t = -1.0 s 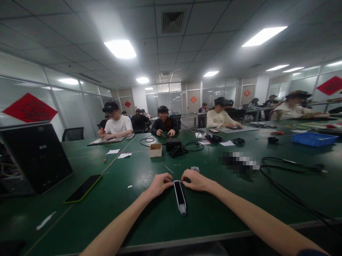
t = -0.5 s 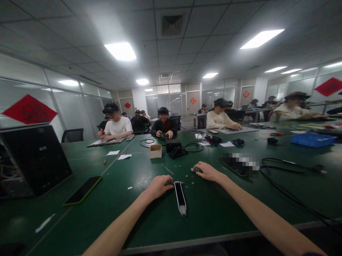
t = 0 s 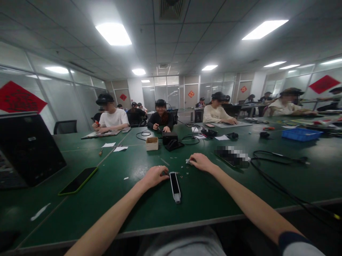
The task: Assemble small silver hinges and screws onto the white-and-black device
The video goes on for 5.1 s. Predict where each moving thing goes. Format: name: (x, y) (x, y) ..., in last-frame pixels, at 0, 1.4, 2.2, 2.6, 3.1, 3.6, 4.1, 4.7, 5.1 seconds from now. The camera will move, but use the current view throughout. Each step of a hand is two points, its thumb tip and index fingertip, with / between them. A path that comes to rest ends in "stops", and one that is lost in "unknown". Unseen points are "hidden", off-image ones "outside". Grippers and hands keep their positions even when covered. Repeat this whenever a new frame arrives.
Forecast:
small silver hinge: (189, 161) hidden (190, 164) (189, 164) (188, 163) (182, 167) (181, 173) (176, 174) (177, 175)
left hand: (169, 179)/(169, 175) (165, 178)/(164, 176) (167, 178)/(167, 175) (166, 178)/(166, 175) (164, 176)/(165, 177) stops
right hand: (191, 162)/(191, 163) (179, 176)/(179, 176) (178, 176)/(179, 177) (177, 174)/(178, 173) (190, 166)/(190, 166) (181, 171)/(180, 169) (178, 176)/(176, 173) (173, 177)/(174, 174) (181, 178)/(182, 176)

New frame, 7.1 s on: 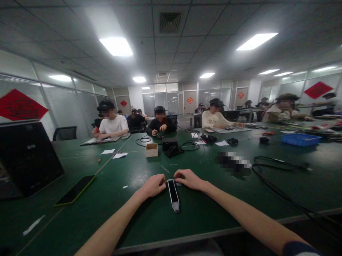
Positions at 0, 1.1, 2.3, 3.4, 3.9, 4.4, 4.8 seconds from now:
right hand: (176, 181)/(174, 179) (206, 159)/(214, 154) (198, 162)/(205, 158) (207, 159)/(216, 156) (200, 161)/(208, 156) (199, 162)/(206, 158) (194, 165)/(192, 164)

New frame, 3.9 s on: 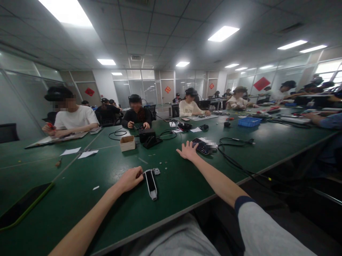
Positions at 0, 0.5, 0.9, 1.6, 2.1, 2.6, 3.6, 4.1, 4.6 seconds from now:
left hand: (143, 175)/(142, 177) (143, 175)/(141, 177) (143, 176)/(142, 177) (141, 176)/(142, 176) (141, 176)/(142, 177) (142, 172)/(142, 172) (146, 169)/(146, 169) (141, 173)/(141, 175) (143, 174)/(142, 175)
right hand: (177, 149)/(183, 144) (176, 150)/(182, 145) (171, 154)/(170, 153) (164, 160)/(161, 160) (168, 159)/(167, 159) (160, 161)/(159, 163) (146, 168)/(145, 166) (156, 169)/(155, 170) (155, 171)/(156, 172)

